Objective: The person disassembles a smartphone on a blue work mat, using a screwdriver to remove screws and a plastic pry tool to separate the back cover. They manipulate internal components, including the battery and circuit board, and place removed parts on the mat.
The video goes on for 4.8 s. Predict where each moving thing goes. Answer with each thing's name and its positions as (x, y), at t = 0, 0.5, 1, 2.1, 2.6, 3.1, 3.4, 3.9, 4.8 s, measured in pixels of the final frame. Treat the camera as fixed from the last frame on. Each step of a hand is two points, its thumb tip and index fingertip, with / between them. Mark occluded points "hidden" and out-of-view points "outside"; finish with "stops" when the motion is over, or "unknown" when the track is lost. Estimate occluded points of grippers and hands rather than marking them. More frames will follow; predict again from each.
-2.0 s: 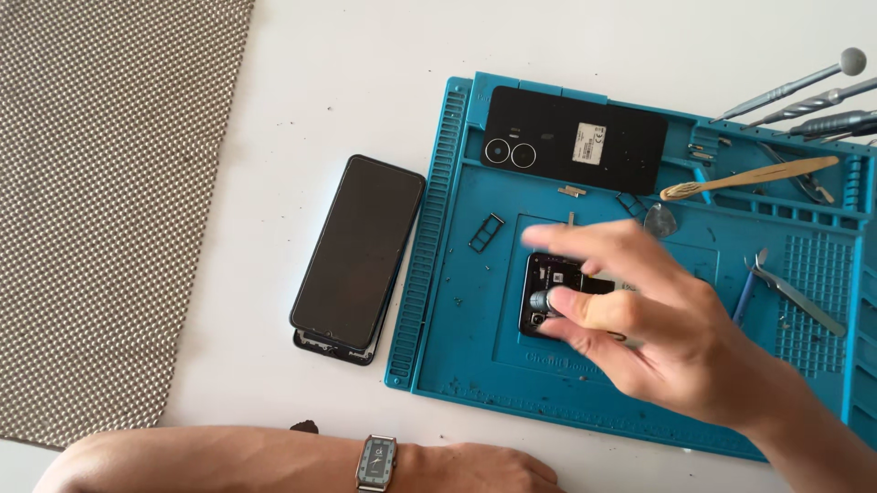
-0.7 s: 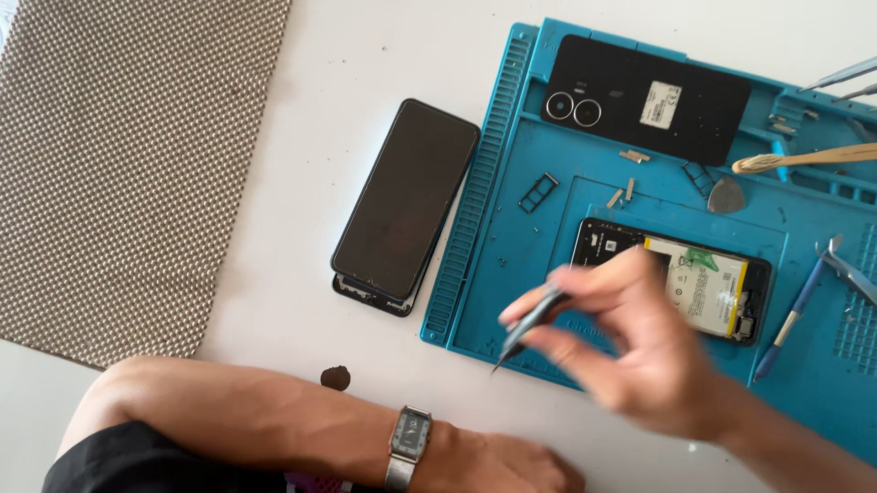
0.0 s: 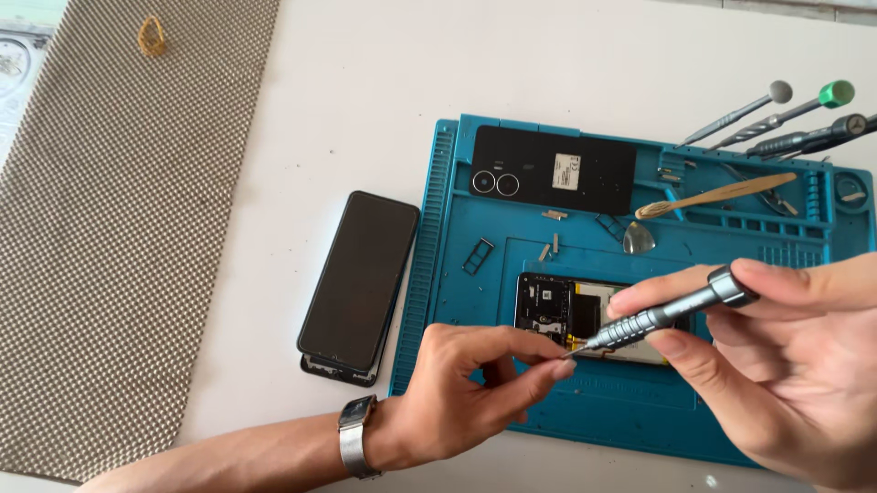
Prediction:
grey metal precision screwdriver: (662, 315) (663, 328) (647, 327) (550, 320) (538, 334) (528, 328) (531, 327) (559, 304) (636, 282)
left hand: (559, 377)/(559, 364) (557, 387)/(552, 372) (556, 386)/(550, 357) outside/(527, 489) outside/(517, 489) outside/(529, 490) outside/(525, 484) outside/(534, 483) (539, 370)/(523, 337)
right hand: (664, 333)/(647, 316) (673, 352)/(653, 313) (659, 333)/(682, 326) (545, 342)/(581, 312) (519, 366)/(549, 330) (531, 379)/(553, 328) (546, 358)/(553, 330) (563, 327)/(595, 297) (644, 304)/(688, 254)

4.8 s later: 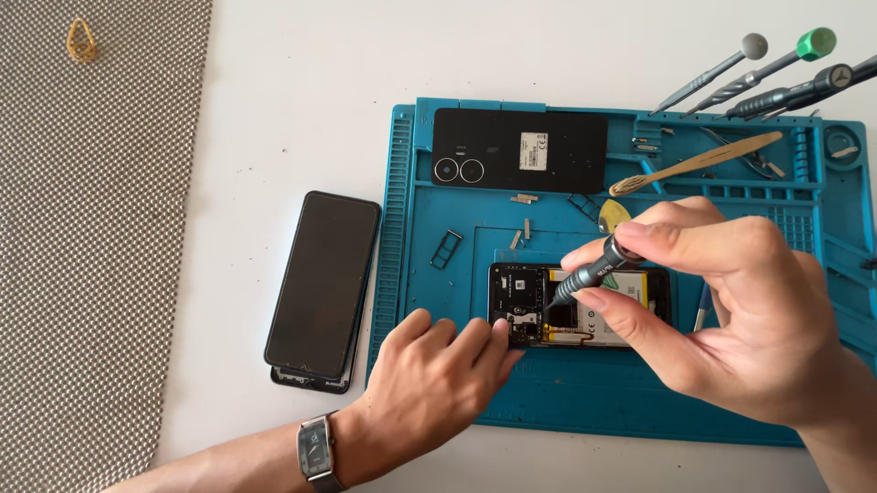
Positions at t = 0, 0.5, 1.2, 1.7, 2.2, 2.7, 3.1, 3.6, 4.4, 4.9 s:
grey metal precision screwdriver: (589, 274) (567, 276) (425, 245) (399, 276) (400, 268) (401, 264) (511, 213) (590, 285) (621, 292) (616, 292)
left hand: (510, 366)/(493, 333) (508, 355)/(484, 339) outside/(511, 478) outside/(509, 478) outside/(511, 476) outside/(505, 477) (535, 428)/(525, 401) (526, 372)/(532, 344) (521, 370)/(530, 362) (526, 382)/(512, 360)
right hand: (601, 297)/(639, 241) (572, 306)/(599, 248) (432, 268)/(437, 224) (407, 300)/(402, 264) (409, 291)/(400, 248) (409, 284)/(403, 241) (542, 220)/(581, 148) (618, 292)/(656, 236) (645, 304)/(689, 245) (641, 302)/(685, 245)

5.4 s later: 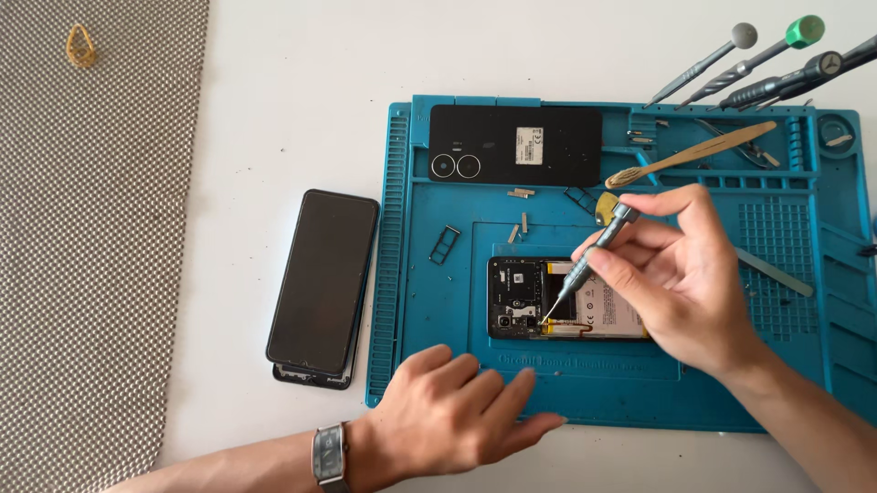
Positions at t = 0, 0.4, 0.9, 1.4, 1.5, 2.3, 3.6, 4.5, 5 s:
grey metal precision screwdriver: (591, 259) (569, 278) (575, 272) (575, 272) (575, 271) (578, 270) (522, 406) hidden hidden
curved metal tweezers: (773, 273) (773, 273) (773, 273) (773, 273) (773, 273) (773, 273) (773, 273) (565, 311) (548, 328)
left hand: (552, 427)/(516, 382) (548, 403)/(475, 400) (529, 380)/(488, 381) (495, 357)/(506, 339) (497, 354)/(501, 340) (497, 353)/(497, 346) (564, 482)/(548, 437) (561, 466)/(502, 423) (555, 449)/(497, 412)
right hand: (602, 259)/(628, 213) (580, 276)/(605, 230) (593, 263)/(615, 224) (592, 267)/(614, 226) (590, 266)/(614, 225) (593, 264)/(618, 225) (607, 342)/(598, 296) (567, 327)/(554, 309) (539, 355)/(518, 319)

